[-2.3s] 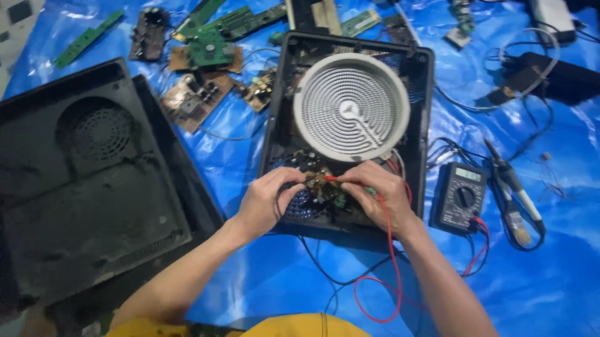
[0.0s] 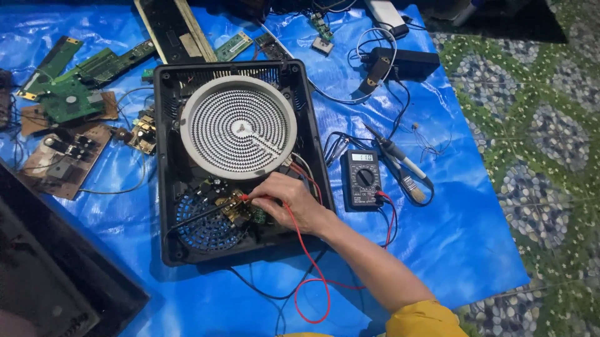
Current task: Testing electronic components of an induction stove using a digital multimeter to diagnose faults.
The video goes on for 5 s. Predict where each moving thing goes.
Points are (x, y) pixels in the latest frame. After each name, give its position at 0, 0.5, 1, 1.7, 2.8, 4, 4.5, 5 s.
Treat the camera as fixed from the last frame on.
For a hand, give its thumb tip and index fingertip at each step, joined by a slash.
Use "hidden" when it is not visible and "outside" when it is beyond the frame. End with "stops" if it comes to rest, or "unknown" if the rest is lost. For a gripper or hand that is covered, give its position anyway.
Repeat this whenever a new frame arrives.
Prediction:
red multimeter probe: (249, 198) (244, 199) (247, 201) (255, 192) (257, 187) (243, 190) (240, 191) (234, 193)
black multimeter probe: (202, 216) (202, 216) (202, 216) (198, 212) (199, 205) stops
right hand: (252, 199)/(252, 199) (249, 200)/(247, 199) (256, 204)/(249, 199) (257, 190)/(255, 188) (263, 187)/(258, 183) (256, 189)/(248, 187) (251, 191)/(243, 189) (244, 191)/(236, 190)

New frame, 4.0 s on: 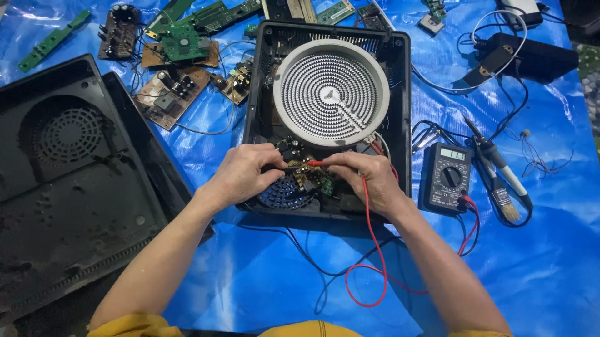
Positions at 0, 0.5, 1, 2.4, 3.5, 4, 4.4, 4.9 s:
right hand: (332, 166)/(325, 162) (328, 167)/(320, 163) (321, 165)/(314, 162) (328, 162)/(327, 155) (324, 165)/(320, 163) (324, 164)/(320, 161) (321, 164)/(316, 162) (319, 166)/(315, 163)

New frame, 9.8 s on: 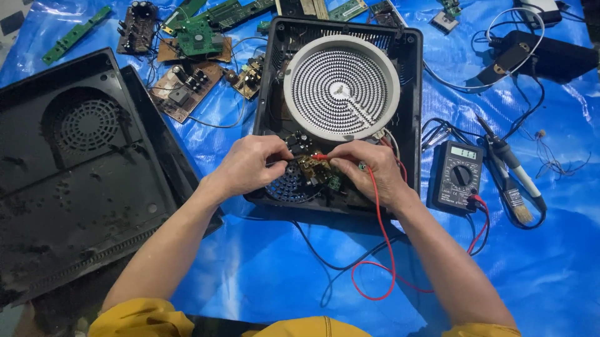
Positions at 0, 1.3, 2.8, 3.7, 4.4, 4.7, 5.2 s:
left hand: (284, 164)/(288, 160) (296, 157)/(297, 153) (292, 152)/(292, 152) (291, 153)/(292, 152) (292, 152)/(292, 154) (293, 153)/(293, 155) (292, 158)/(293, 154)

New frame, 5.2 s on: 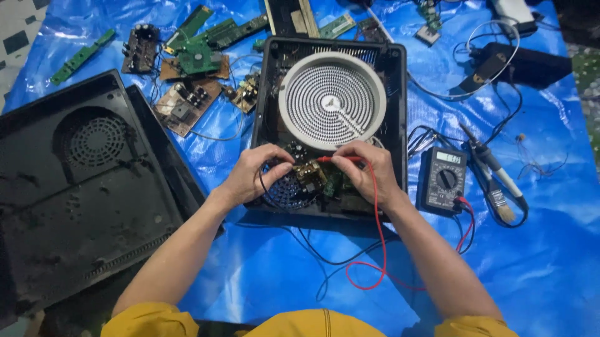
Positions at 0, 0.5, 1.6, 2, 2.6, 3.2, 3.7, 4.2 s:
red multimeter probe: (334, 159) (333, 168) (332, 171) (332, 165) (328, 162) (328, 163) (351, 177) (356, 185)
black multimeter probe: (277, 161) (279, 165) (278, 167) (278, 168) (277, 169) (276, 169) (269, 167) (284, 178)
left hand: (290, 165)/(291, 161) (290, 169)/(293, 166) (291, 171)/(292, 169) (292, 171)/(292, 170) (291, 171)/(291, 172) (290, 169)/(289, 173) (286, 167)/(285, 167) (298, 178)/(298, 178)
right hand: (333, 157)/(334, 155) (333, 165)/(334, 164) (333, 168)/(334, 170) (333, 165)/(332, 164) (331, 166)/(327, 162) (331, 167)/(326, 163) (352, 172)/(353, 176) (357, 183)/(356, 187)

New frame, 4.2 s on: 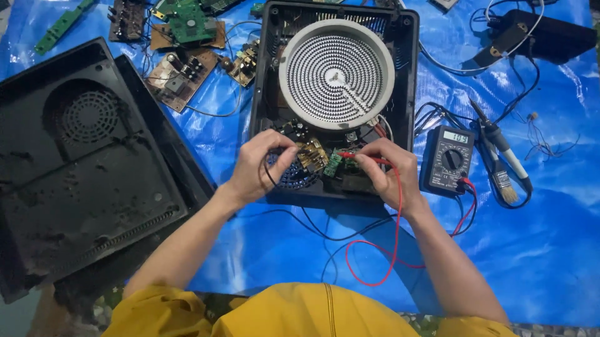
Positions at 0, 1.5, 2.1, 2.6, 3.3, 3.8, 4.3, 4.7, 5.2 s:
red multimeter probe: (356, 156) (345, 166) (344, 166) (341, 164) (343, 166) (343, 167) (342, 169) (343, 168) (411, 133)
black multimeter probe: (280, 150) (285, 162) (286, 162) (285, 162) (285, 161) (284, 162) (284, 162) (284, 162) (293, 164)
left hand: (296, 149)/(295, 150) (300, 160)/(299, 162) (302, 160)/(301, 161) (301, 160)/(301, 160) (301, 159)/(300, 160) (300, 160)/(300, 161) (300, 159)/(300, 160) (301, 159)/(300, 160) (313, 161)/(315, 159)
right hand: (357, 155)/(356, 158) (345, 167)/(342, 165) (343, 166)/(340, 164) (342, 164)/(340, 163) (346, 167)/(343, 165) (346, 168)/(343, 166) (346, 169)/(344, 168) (347, 166)/(345, 165) (410, 141)/(413, 134)

